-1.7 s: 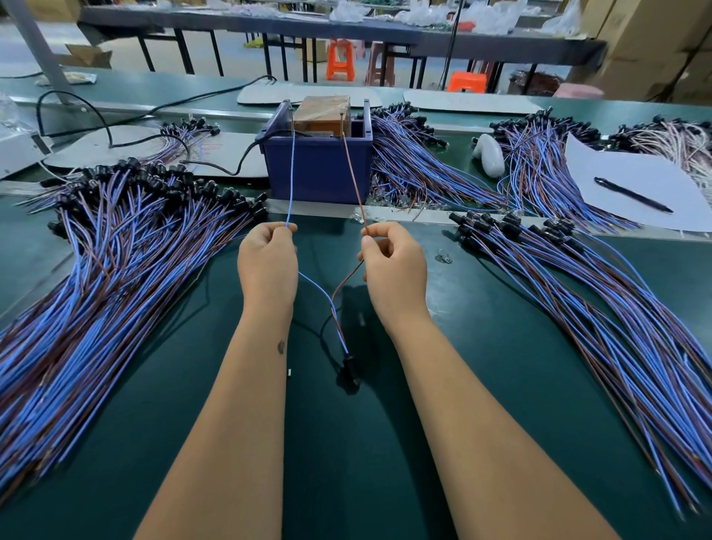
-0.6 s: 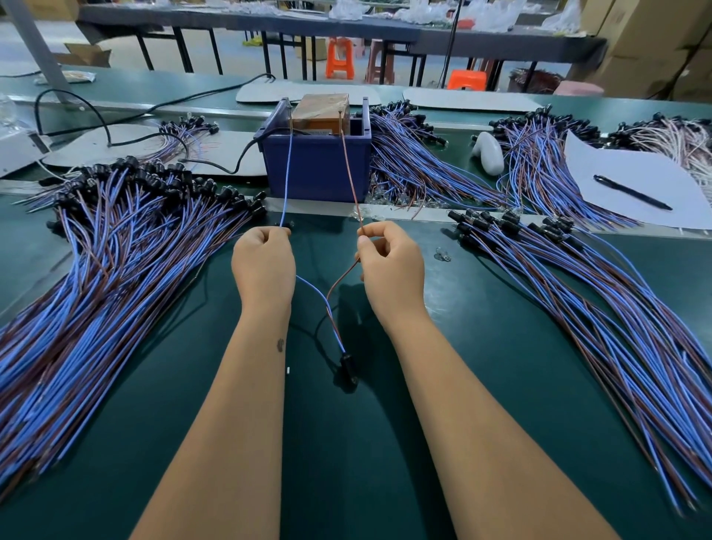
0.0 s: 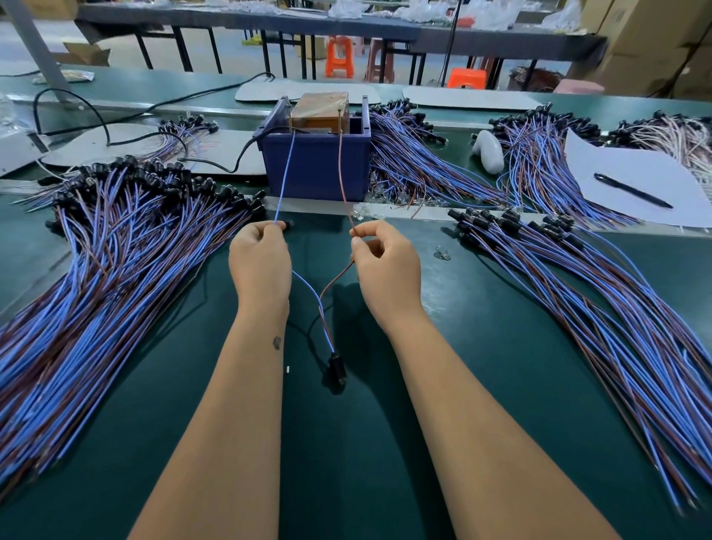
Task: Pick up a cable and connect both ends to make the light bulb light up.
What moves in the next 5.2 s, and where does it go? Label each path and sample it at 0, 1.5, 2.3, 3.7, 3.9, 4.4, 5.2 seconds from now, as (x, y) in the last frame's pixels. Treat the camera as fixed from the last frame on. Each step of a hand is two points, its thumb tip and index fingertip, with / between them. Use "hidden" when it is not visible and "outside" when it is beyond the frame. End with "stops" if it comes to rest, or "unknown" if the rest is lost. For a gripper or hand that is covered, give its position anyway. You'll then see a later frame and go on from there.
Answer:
blue and brown cable with bulb: (308, 284) (312, 277) (309, 279) (335, 231) (364, 249) (608, 349) hidden
left hand: (269, 235)/(287, 226) (273, 234)/(288, 227) (260, 235)/(279, 225) (303, 214)/(288, 224) (371, 267)/(369, 234) (362, 252)/(377, 241) (255, 264)/(240, 236)
right hand: (357, 239)/(349, 235) (378, 235)/(374, 233) (377, 236)/(373, 233) (375, 213)/(349, 214) (428, 208)/(410, 215) (536, 221)/(542, 250) (296, 276)/(297, 263)

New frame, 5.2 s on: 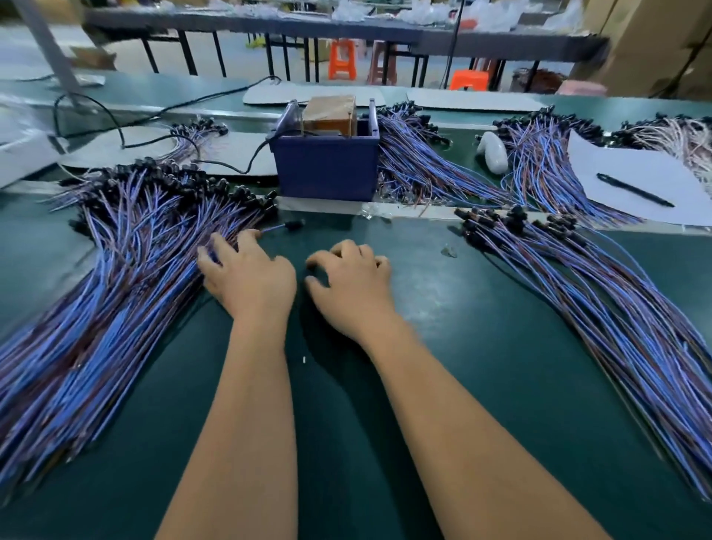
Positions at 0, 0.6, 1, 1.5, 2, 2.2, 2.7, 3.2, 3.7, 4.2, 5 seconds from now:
blue and brown cable with bulb: (263, 232) (281, 252) (268, 257) (358, 237) (358, 241) (370, 248) (388, 282) (388, 290) (390, 285) (397, 288) (387, 283)
left hand: (268, 261)/(253, 235) (260, 255)/(255, 250) (298, 211)/(305, 206) (339, 215)/(339, 242) (340, 218)/(330, 239) (325, 217)/(313, 218) (285, 226)/(308, 227) (271, 224)/(292, 231) (272, 214)/(293, 225) (279, 219)/(300, 221) (284, 218)/(297, 216)
right hand: (308, 273)/(309, 260) (314, 267)/(307, 267) (336, 255)/(318, 253) (361, 227)/(346, 226) (348, 246)/(345, 218) (362, 240)/(366, 205) (402, 217)/(385, 216) (410, 213)/(395, 214) (402, 224)/(391, 211) (406, 225)/(395, 224) (391, 219)/(380, 210)

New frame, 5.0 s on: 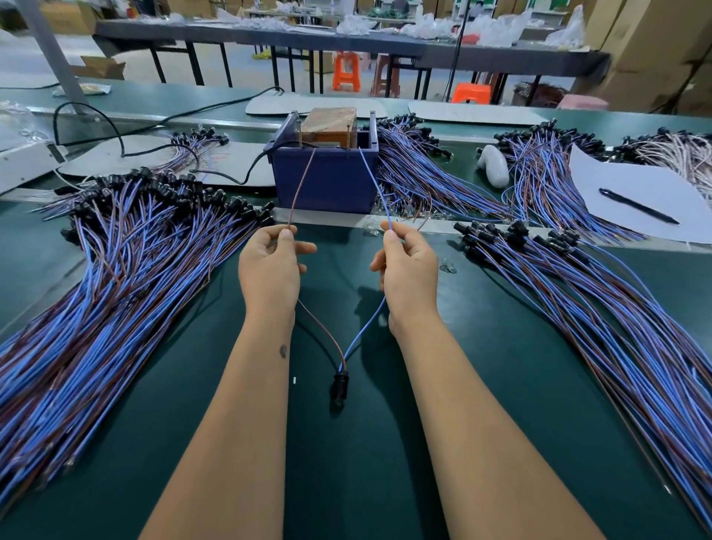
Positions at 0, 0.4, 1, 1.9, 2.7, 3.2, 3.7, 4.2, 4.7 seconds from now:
blue and brown cable with bulb: (380, 305) (376, 304) (375, 303) (375, 302) (345, 299) (338, 234) (452, 323) (598, 301) hidden
left hand: (280, 231)/(293, 228) (272, 229)/(285, 226) (271, 229)/(283, 225) (278, 228)/(289, 225) (342, 234)/(346, 238) (305, 225)/(299, 230) (393, 298)/(411, 293) (393, 292)/(419, 297) (348, 271)/(361, 266)
right hand: (389, 233)/(378, 223) (385, 233)/(374, 222) (384, 233)/(375, 220) (382, 233)/(371, 220) (341, 257)/(323, 239) (357, 233)/(339, 225) (450, 239)/(438, 247) (530, 262)/(529, 254) (364, 250)/(344, 239)

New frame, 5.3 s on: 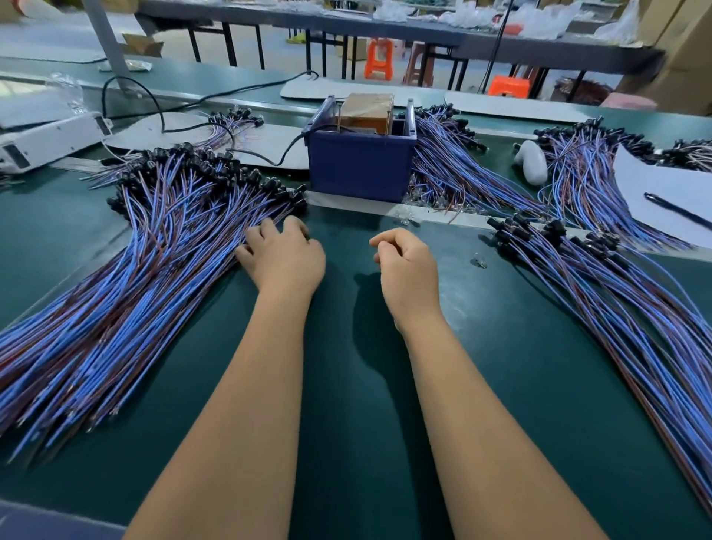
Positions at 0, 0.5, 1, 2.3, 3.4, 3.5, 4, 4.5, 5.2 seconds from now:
blue and brown cable with bulb: (243, 258) (284, 272) (316, 259) (382, 267) (400, 284) (401, 284) (397, 285) stops
left hand: (302, 242)/(301, 238) (339, 208)/(345, 198) (420, 224)/(429, 215) (369, 216)/(389, 214) (344, 216)/(362, 220) (341, 217)/(359, 220) (322, 216)/(340, 217) (314, 214)/(333, 214) (319, 213)/(337, 212)
right hand: (386, 248)/(368, 245) (378, 236)/(362, 248) (432, 210)/(385, 217) (374, 236)/(368, 237) (416, 226)/(400, 216) (417, 226)/(401, 216) (416, 226)/(401, 216) (415, 225)/(399, 215) (408, 226)/(393, 217)

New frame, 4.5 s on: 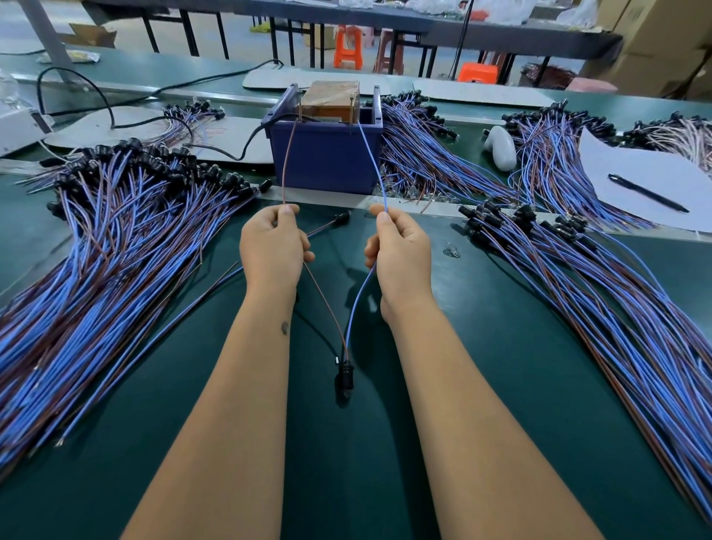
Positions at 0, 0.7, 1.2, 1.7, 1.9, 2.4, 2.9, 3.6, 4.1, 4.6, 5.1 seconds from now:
blue and brown cable with bulb: (368, 276) (365, 277) (365, 277) (339, 263) (335, 258) (380, 222) (407, 291) (592, 285) hidden hidden hidden
blue and brown cable with bulb: (210, 288) (210, 288) (210, 288) (210, 288) (210, 288) (210, 288) (210, 288) (210, 288) (229, 279) (286, 227) (384, 234)
left hand: (279, 210)/(299, 209) (284, 209)/(303, 206) (287, 208)/(307, 206) (337, 209)/(354, 212) (324, 203)/(338, 207) (349, 221)/(352, 225) (384, 290)/(406, 265) (351, 225)/(364, 222) (288, 242)/(288, 220) (342, 212)/(356, 206) (358, 252)/(360, 269)
right hand: (385, 216)/(368, 207) (378, 218)/(361, 209) (375, 218)/(360, 208) (342, 223)/(325, 221) (353, 221)/(330, 221) (388, 209)/(371, 219) (421, 210)/(400, 226) (535, 234)/(543, 228) (340, 245)/(338, 249) (364, 230)/(343, 234) (371, 222)/(372, 210)

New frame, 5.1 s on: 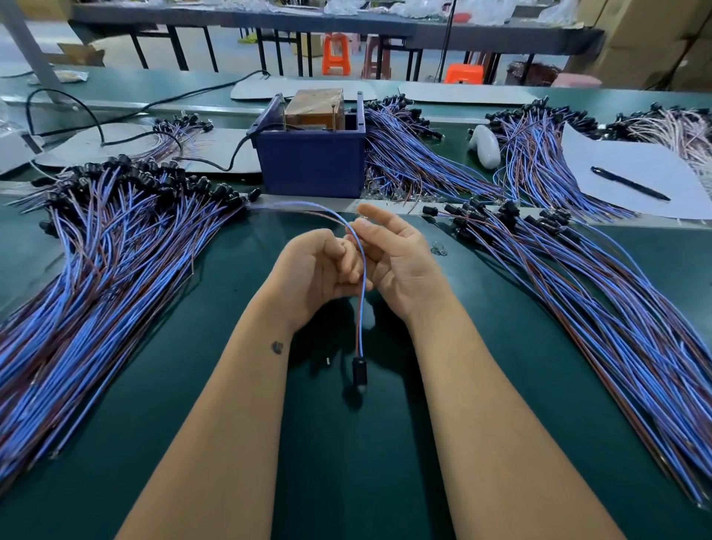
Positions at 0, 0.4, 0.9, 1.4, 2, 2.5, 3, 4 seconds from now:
blue and brown cable with bulb: (356, 236) (346, 240) (338, 254) (343, 253) (357, 263) (354, 265) (355, 267) (339, 223)
left hand: (343, 254)/(345, 271) (323, 219)/(341, 223) (337, 235)/(344, 221) (330, 230)/(343, 216) (292, 223)/(304, 209) (302, 226)/(315, 213) (307, 227)/(321, 216) (350, 229)/(349, 225)
right hand: (356, 225)/(356, 213) (342, 242)/(350, 213) (333, 249)/(332, 235) (344, 237)/(334, 235) (366, 230)/(356, 227) (366, 233)/(358, 228) (367, 234)/(359, 228) (366, 207)/(340, 207)

